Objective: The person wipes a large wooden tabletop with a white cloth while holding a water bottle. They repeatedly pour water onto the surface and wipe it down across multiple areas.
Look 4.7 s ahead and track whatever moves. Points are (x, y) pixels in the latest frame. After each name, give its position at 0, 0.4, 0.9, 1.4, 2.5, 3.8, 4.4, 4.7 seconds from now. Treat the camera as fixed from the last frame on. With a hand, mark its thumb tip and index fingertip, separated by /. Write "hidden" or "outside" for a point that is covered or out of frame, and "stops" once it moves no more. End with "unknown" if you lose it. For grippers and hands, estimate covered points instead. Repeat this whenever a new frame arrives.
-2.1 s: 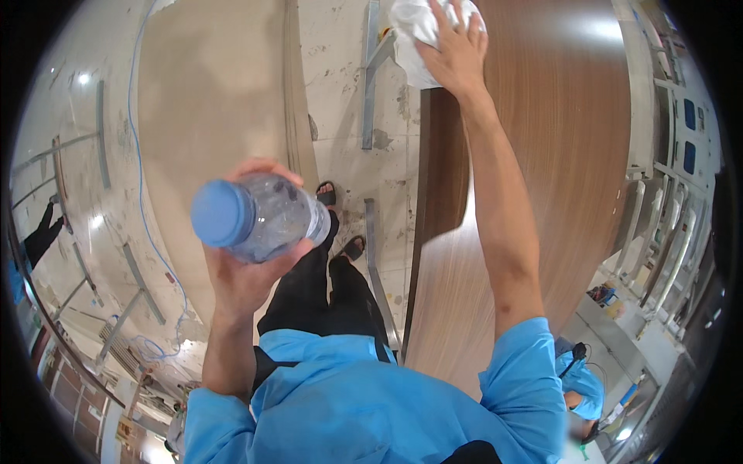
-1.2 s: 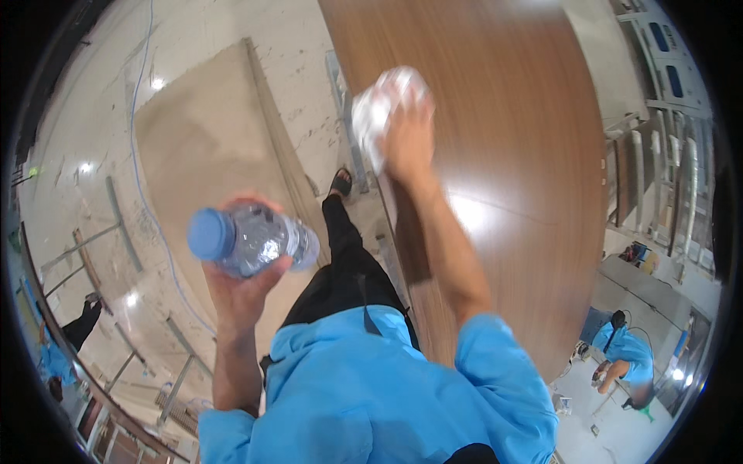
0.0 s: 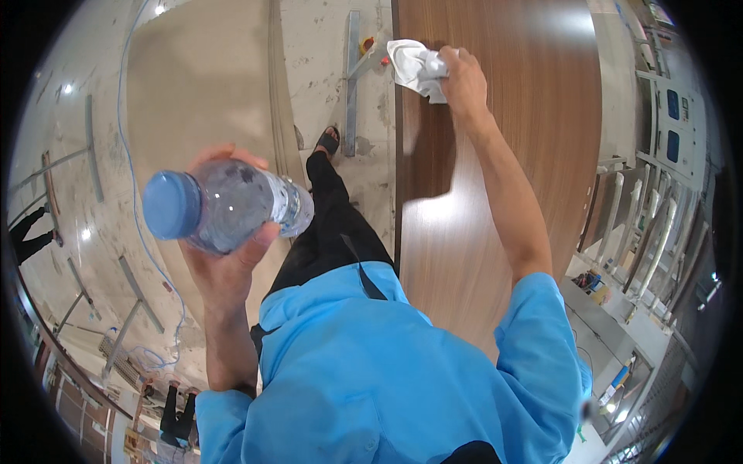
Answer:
clear plastic bottle with blue cap: (231, 206) (241, 198) (297, 181) (275, 180) (249, 193) (285, 179) (343, 109) (374, 76)
white cloth: (420, 70) (440, 54) (412, 99) (412, 89) (421, 124) (429, 55) (422, 125) (476, 123)
left hand: (283, 230)/(223, 154) (286, 221)/(237, 156) (330, 206)/(299, 148) (312, 206)/(276, 142) (299, 214)/(246, 142) (326, 206)/(279, 129) (350, 129)/(340, 79) (371, 92)/(380, 48)
right hand: (446, 95)/(439, 71) (451, 82)/(449, 56) (422, 110)/(423, 95) (427, 110)/(424, 95) (442, 116)/(431, 97) (426, 75)/(425, 67) (434, 125)/(437, 112) (481, 129)/(491, 127)

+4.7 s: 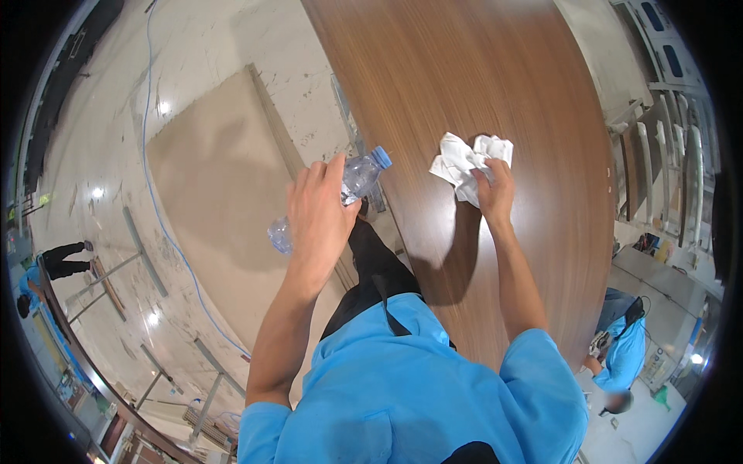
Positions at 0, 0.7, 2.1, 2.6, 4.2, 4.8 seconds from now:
clear plastic bottle with blue cap: (348, 186) (296, 213) (272, 251) (280, 239) (244, 260) (271, 196)
white cloth: (469, 164) (387, 103) (369, 122) (362, 87) (379, 173) (464, 168)
left hand: (352, 198)/(343, 160) (324, 225)/(289, 187) (308, 258)/(263, 213) (317, 253)/(271, 204) (249, 272)/(220, 226) (277, 200)/(242, 149)
right hand: (476, 168)/(485, 161) (405, 148)/(390, 135) (370, 100)/(355, 86) (366, 86)/(355, 73) (403, 162)/(400, 142) (469, 190)/(488, 167)

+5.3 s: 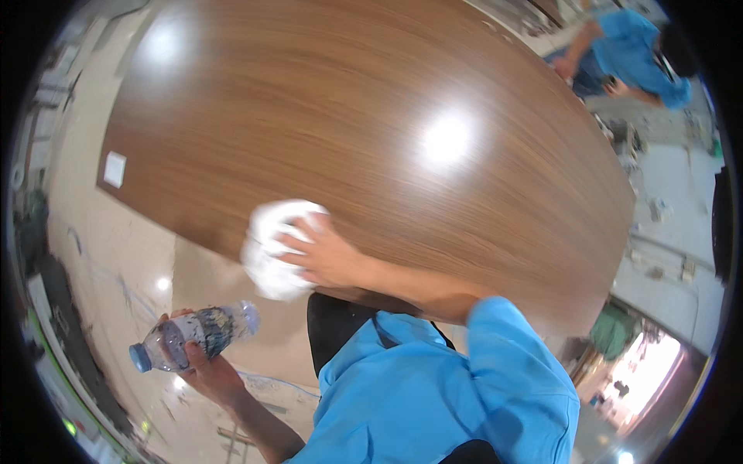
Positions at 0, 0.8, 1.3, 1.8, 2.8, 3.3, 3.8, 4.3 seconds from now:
clear plastic bottle with blue cap: (195, 336) (142, 350) (112, 325) (96, 315) (141, 238) (144, 232) stops
white cloth: (280, 246) (266, 180) (177, 107) (125, 188) (186, 149) stops
left hand: (183, 345)/(160, 315) (143, 348)/(130, 340) (113, 320)/(107, 315) (97, 311)/(93, 306) (144, 239)/(140, 238) (143, 231)/(146, 234) stops
right hand: (307, 274)/(283, 255) (272, 189)/(268, 158) (190, 129)/(196, 123) (146, 204)/(138, 197) (194, 148)/(184, 136) (186, 146)/(178, 134) stops

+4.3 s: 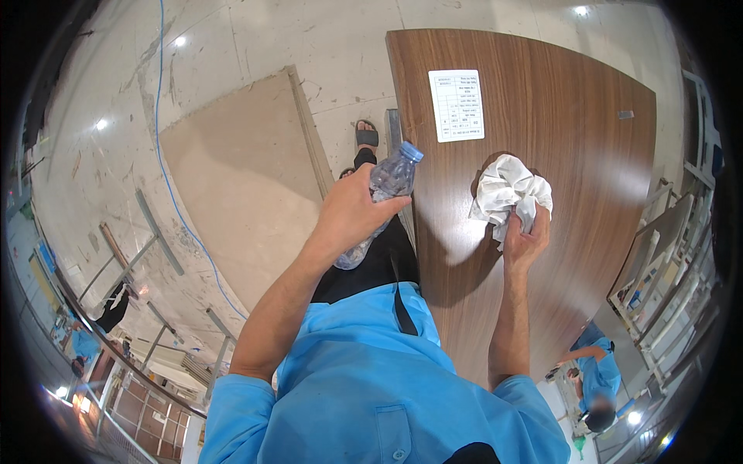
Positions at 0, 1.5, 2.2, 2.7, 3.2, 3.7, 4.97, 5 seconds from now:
clear plastic bottle with blue cap: (389, 184) (317, 231) (316, 226) (305, 235) (278, 240) (271, 236) (298, 268) (301, 271)
white cloth: (511, 195) (435, 142) (442, 114) (435, 116) (424, 78) (435, 101) (436, 99) (433, 92)
left hand: (404, 202)/(378, 187) (348, 256)/(315, 199) (347, 259)/(319, 205) (338, 267)/(310, 215) (310, 273)/(278, 219) (307, 273)/(273, 214) (334, 306)/(298, 243) (339, 312)/(304, 248)
right hand: (517, 213)/(530, 202) (427, 134)/(436, 120) (443, 110)/(442, 88) (441, 115)/(429, 98) (442, 100)/(430, 82) (453, 111)/(439, 91) (454, 137)/(443, 120) (454, 144)/(444, 126)

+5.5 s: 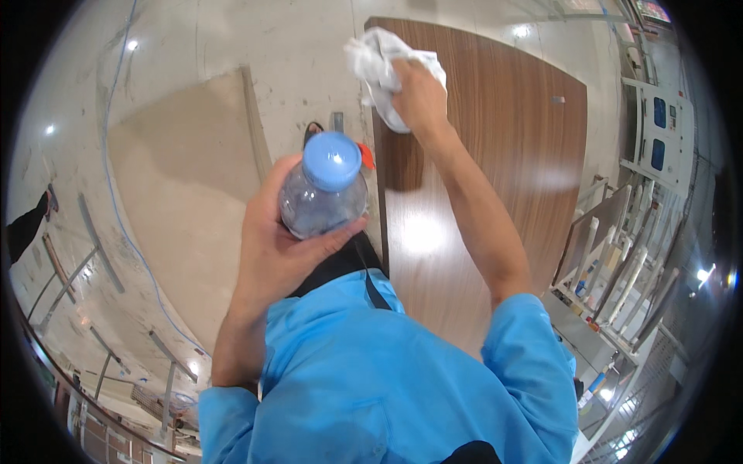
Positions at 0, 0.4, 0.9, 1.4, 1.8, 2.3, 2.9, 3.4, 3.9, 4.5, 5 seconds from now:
clear plastic bottle with blue cap: (324, 191) (303, 187) (296, 186) (294, 180) (300, 180) (277, 175) (271, 177) (255, 148) outside outside outside
white cloth: (392, 75) (396, 88) (391, 82) (396, 64) (395, 79) (423, 42) (403, 93) (387, 40) (492, 70) (500, 118) (450, 148)
left hand: (357, 230)/(325, 165) (340, 223)/(306, 158) (333, 225)/(299, 162) (333, 220)/(301, 158) (340, 222)/(307, 158) (320, 208)/(285, 144) (315, 213)/(279, 148) (295, 175)/(267, 122) (380, 25)/outside outside (433, 5)/(444, 9)
right hand: (402, 97)/(399, 84) (404, 97)/(396, 78) (399, 87)/(392, 67) (408, 78)/(398, 58) (406, 93)/(397, 68) (421, 29)/(436, 11) (413, 84)/(403, 72) (404, 42)/(400, 29) (496, 75)/(506, 67) (487, 116)/(502, 115) (446, 154)/(455, 165)

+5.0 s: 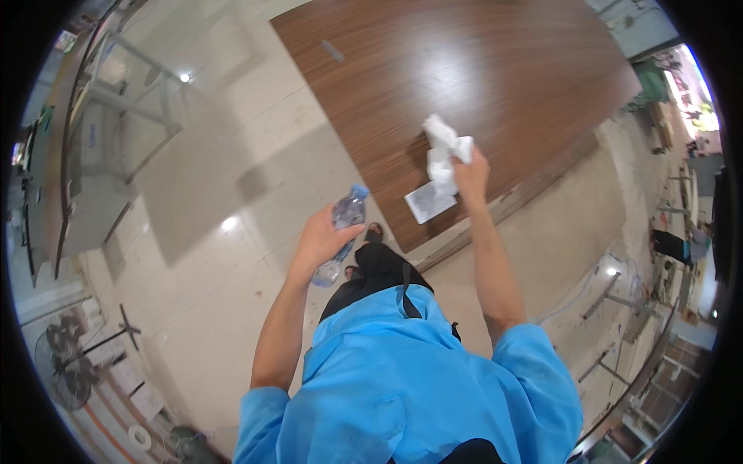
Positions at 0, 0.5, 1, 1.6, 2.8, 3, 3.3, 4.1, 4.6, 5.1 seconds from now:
clear plastic bottle with blue cap: (344, 226) (346, 213) (339, 178) (302, 115) (314, 59) (313, 57) (320, 53) (314, 55) (305, 46) (313, 49)
white cloth: (446, 152) (446, 158) (405, 144) (410, 181) (379, 166) (406, 224) (389, 195) (371, 151) (397, 202) (381, 190)
left hand: (359, 227)/(342, 211) (363, 215)/(348, 205) (344, 194)/(336, 177) (301, 132)/(314, 110) (294, 74)/(329, 65) (295, 71)/(330, 63) (300, 66)/(336, 61) (290, 68)/(327, 63) (284, 62)/(321, 53) (291, 64)/(328, 55)
right hand: (453, 155)/(457, 144) (440, 170)/(444, 162) (396, 156)/(404, 145) (400, 179)/(408, 169) (378, 183)/(390, 191) (398, 210)/(401, 230) (394, 197)/(398, 216) (391, 171)/(398, 189) (394, 195)/(389, 199) (390, 191)/(377, 190)

